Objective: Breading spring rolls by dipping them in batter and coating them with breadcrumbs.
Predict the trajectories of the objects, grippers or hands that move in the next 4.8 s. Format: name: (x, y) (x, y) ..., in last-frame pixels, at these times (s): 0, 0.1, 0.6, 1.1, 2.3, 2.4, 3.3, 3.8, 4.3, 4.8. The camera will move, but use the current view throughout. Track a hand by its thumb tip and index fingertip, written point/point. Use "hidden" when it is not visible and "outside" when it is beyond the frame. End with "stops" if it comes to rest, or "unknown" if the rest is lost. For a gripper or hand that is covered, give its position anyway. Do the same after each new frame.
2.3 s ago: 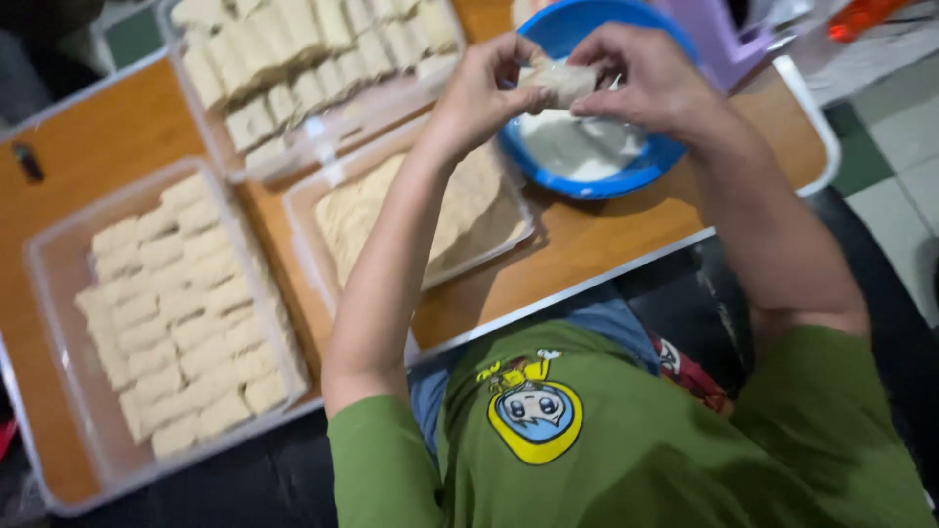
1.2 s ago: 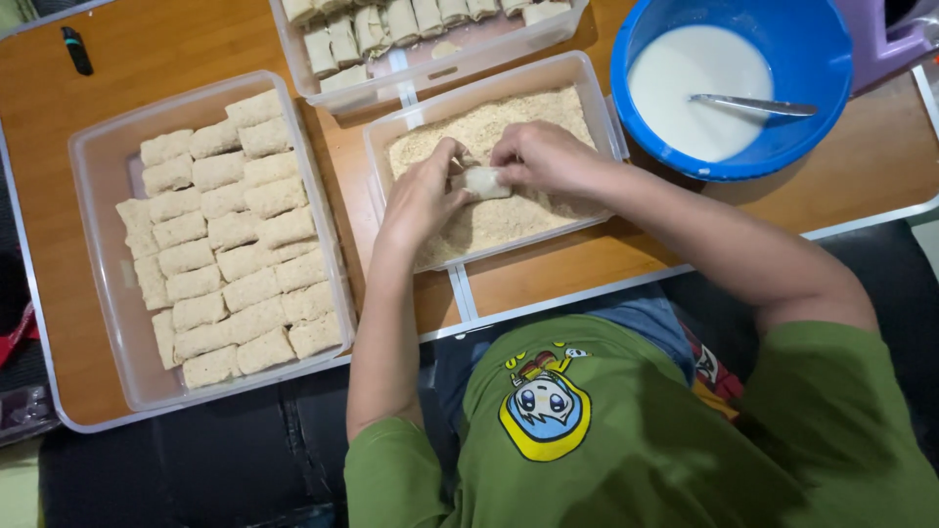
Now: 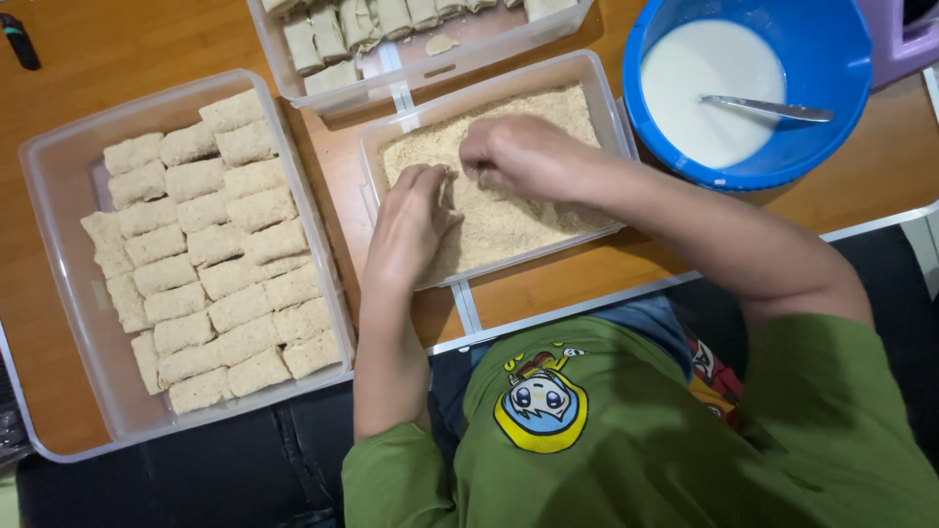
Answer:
left hand: (454, 215)/(446, 168) (453, 218)/(444, 167) (457, 238)/(440, 182) (450, 239)/(439, 211) (422, 201)/(433, 168) (425, 202)/(437, 167) (437, 191)/(435, 162) (431, 202)/(440, 163) (469, 252)/(447, 168) (448, 215)/(434, 165)
right hand: (480, 169)/(477, 169) (474, 190)/(482, 192) (522, 186)/(538, 175) (554, 225)/(543, 214) (483, 170)/(491, 167) (496, 146)/(495, 142) (464, 199)/(467, 192) (466, 196)/(460, 191) (551, 217)/(530, 187) (498, 175)/(495, 169)

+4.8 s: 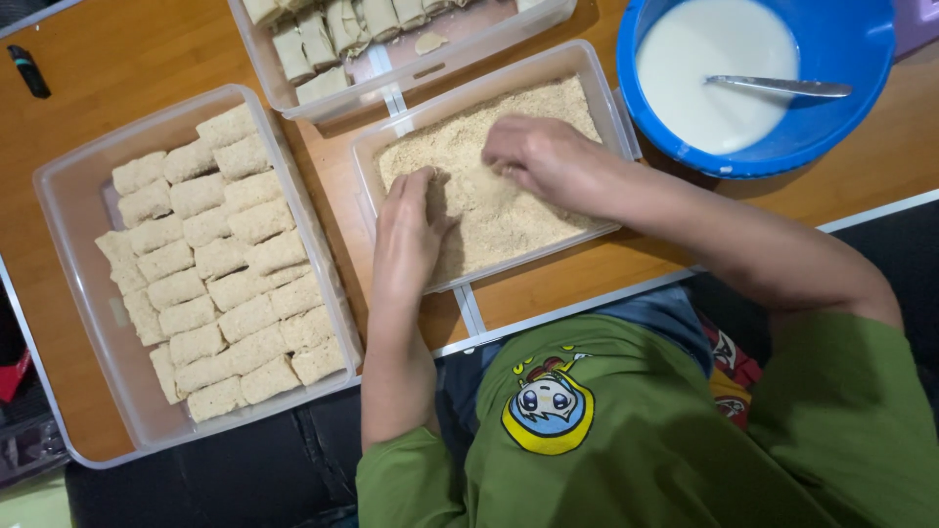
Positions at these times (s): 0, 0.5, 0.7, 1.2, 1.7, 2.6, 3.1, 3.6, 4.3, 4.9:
spring roll: (472, 186) (476, 185) (477, 182) (481, 192) (471, 187) (424, 157) (386, 156) (412, 166) (461, 189) (474, 195)
left hand: (448, 217)/(431, 168) (453, 217)/(442, 182) (452, 218)/(441, 184) (464, 228)/(446, 173) (451, 218)/(439, 171) (396, 213)/(394, 138) (385, 184)/(368, 130) (408, 195)/(398, 143) (455, 233)/(435, 171) (461, 258)/(428, 169)
right hand: (496, 174)/(493, 168) (495, 173)/(497, 173) (500, 170)/(502, 171) (549, 238)/(534, 204) (489, 195)/(497, 188) (465, 150)/(459, 144) (410, 195)/(409, 172) (444, 184)/(432, 179) (490, 204)/(490, 191) (562, 211)/(543, 189)

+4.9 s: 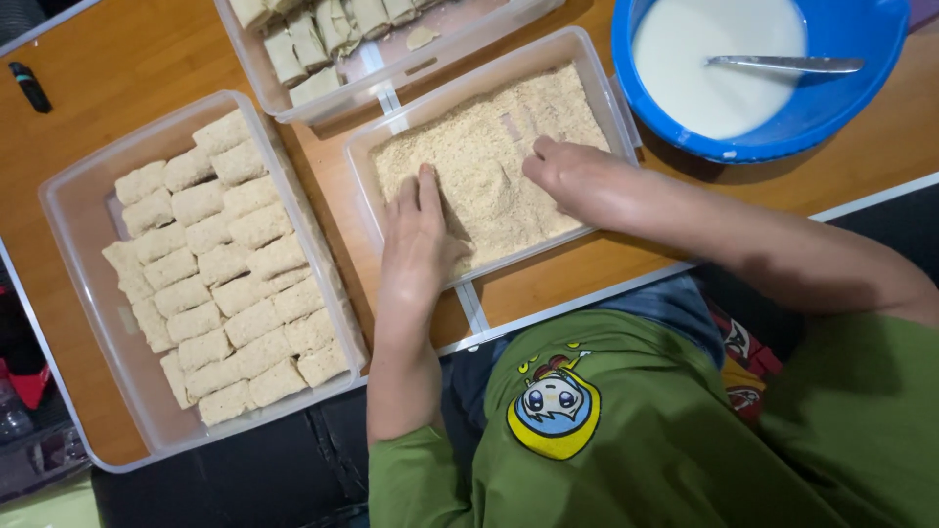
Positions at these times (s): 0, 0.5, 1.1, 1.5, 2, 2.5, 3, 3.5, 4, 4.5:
spring roll: (472, 188) (452, 185) (459, 188) (463, 185) (470, 146) (479, 160) stops
left hand: (463, 252)/(423, 165) (436, 213)/(425, 153) (453, 226)/(430, 159) (461, 236)/(433, 161) (461, 220)/(429, 146) (464, 228)/(435, 153) (455, 219)/(442, 182) (456, 216)/(440, 173) stops
right hand: (564, 199)/(544, 178) (470, 193)/(468, 194) (456, 199)/(449, 187) (487, 224)/(450, 161) (500, 150)/(482, 117) (547, 213)/(534, 183) (470, 161)/(466, 157) (457, 146)/(461, 156) (543, 200)/(545, 196) (452, 152)/(453, 155)

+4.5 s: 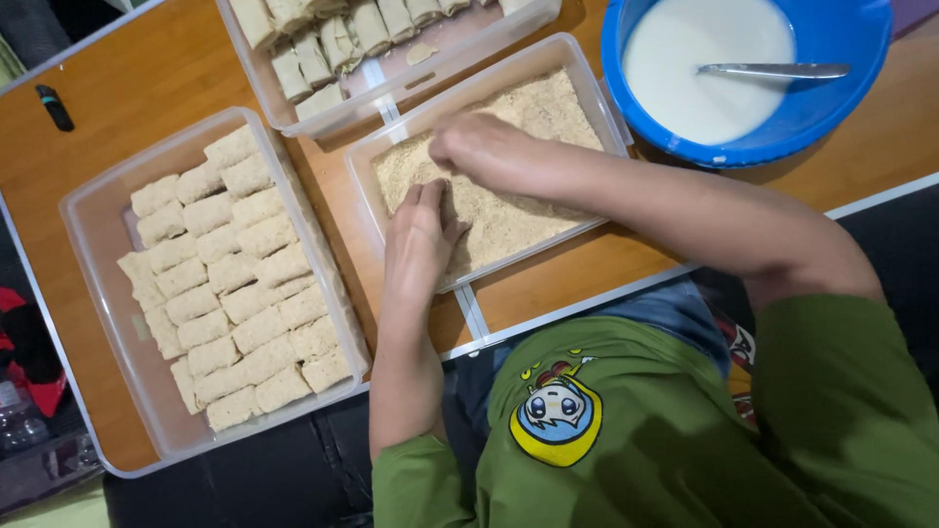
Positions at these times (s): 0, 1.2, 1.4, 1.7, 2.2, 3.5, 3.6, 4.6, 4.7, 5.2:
spring roll: (480, 167) (480, 167) (480, 167) (476, 167) (472, 166) (460, 153) (461, 150) (435, 144) (431, 142) (457, 174)
left hand: (461, 226)/(442, 182) (460, 227)/(441, 180) (462, 227)/(443, 183) (460, 226)/(443, 185) (459, 227)/(441, 183) (453, 179)/(458, 147) (452, 177)/(463, 142) (425, 182)/(428, 161) (418, 179)/(429, 143) (440, 208)/(425, 164)
right hand: (455, 161)/(456, 164) (462, 180)/(475, 174) (472, 154)/(481, 149) (473, 177)/(487, 148) (484, 165)/(479, 127) (484, 155)/(474, 153) (482, 159)/(476, 158) (467, 148)/(458, 153) (456, 147)/(444, 153) (498, 165)/(502, 165)

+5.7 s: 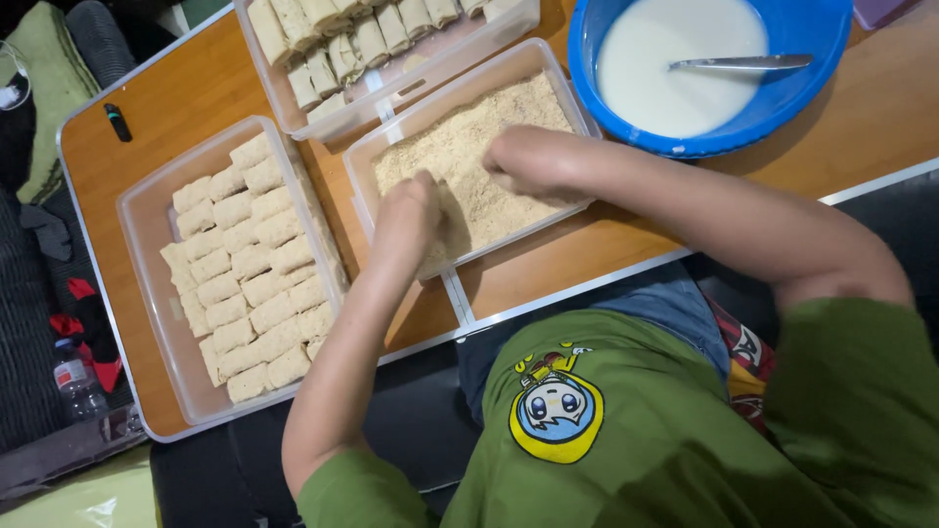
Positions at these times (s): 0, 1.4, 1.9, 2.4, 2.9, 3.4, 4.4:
spring roll: (462, 185) (467, 183) (464, 181) (460, 180) (455, 179) (460, 164) (461, 148)
left hand: (437, 207)/(433, 195) (448, 225)/(436, 188) (417, 200)/(424, 175) (447, 226)/(431, 177) (447, 229)/(423, 181) (455, 187)/(443, 159) (430, 150)/(440, 142)
right hand: (509, 181)/(516, 183) (516, 180)/(521, 182) (443, 175)/(440, 179) (481, 178)/(485, 152) (481, 208)/(466, 169) (476, 186)/(466, 156) (460, 165)/(444, 145)

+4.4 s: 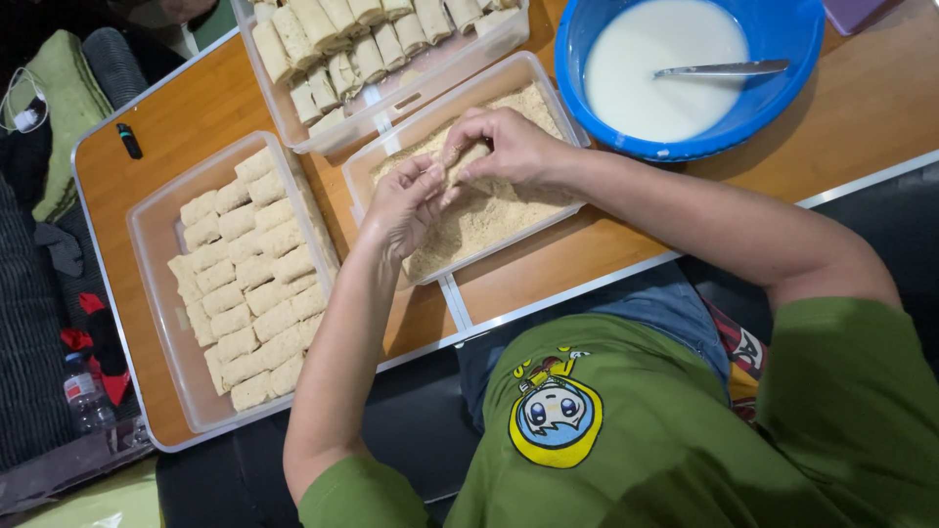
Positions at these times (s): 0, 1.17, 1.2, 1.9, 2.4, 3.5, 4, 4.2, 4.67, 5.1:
spring roll: (464, 161) (448, 163) (449, 162) (448, 170) (427, 197) (312, 278) (313, 276) (316, 278) (313, 296) (313, 296)
left hand: (434, 163)/(444, 156) (442, 174)/(436, 151) (444, 176)/(436, 150) (445, 186)/(435, 159) (431, 208)/(421, 180) (318, 281)/(311, 269) (320, 278)/(307, 267) (326, 280)/(306, 272) (322, 293)/(290, 282) (416, 217)/(392, 194)
right hand: (462, 177)/(448, 158) (461, 159)/(450, 147) (462, 160)/(451, 149) (475, 139)/(467, 129) (499, 158)/(497, 145) (490, 185)/(486, 170) (490, 191)/(486, 175) (492, 193)/(487, 177) (485, 185)/(486, 181) (491, 187)/(492, 184)

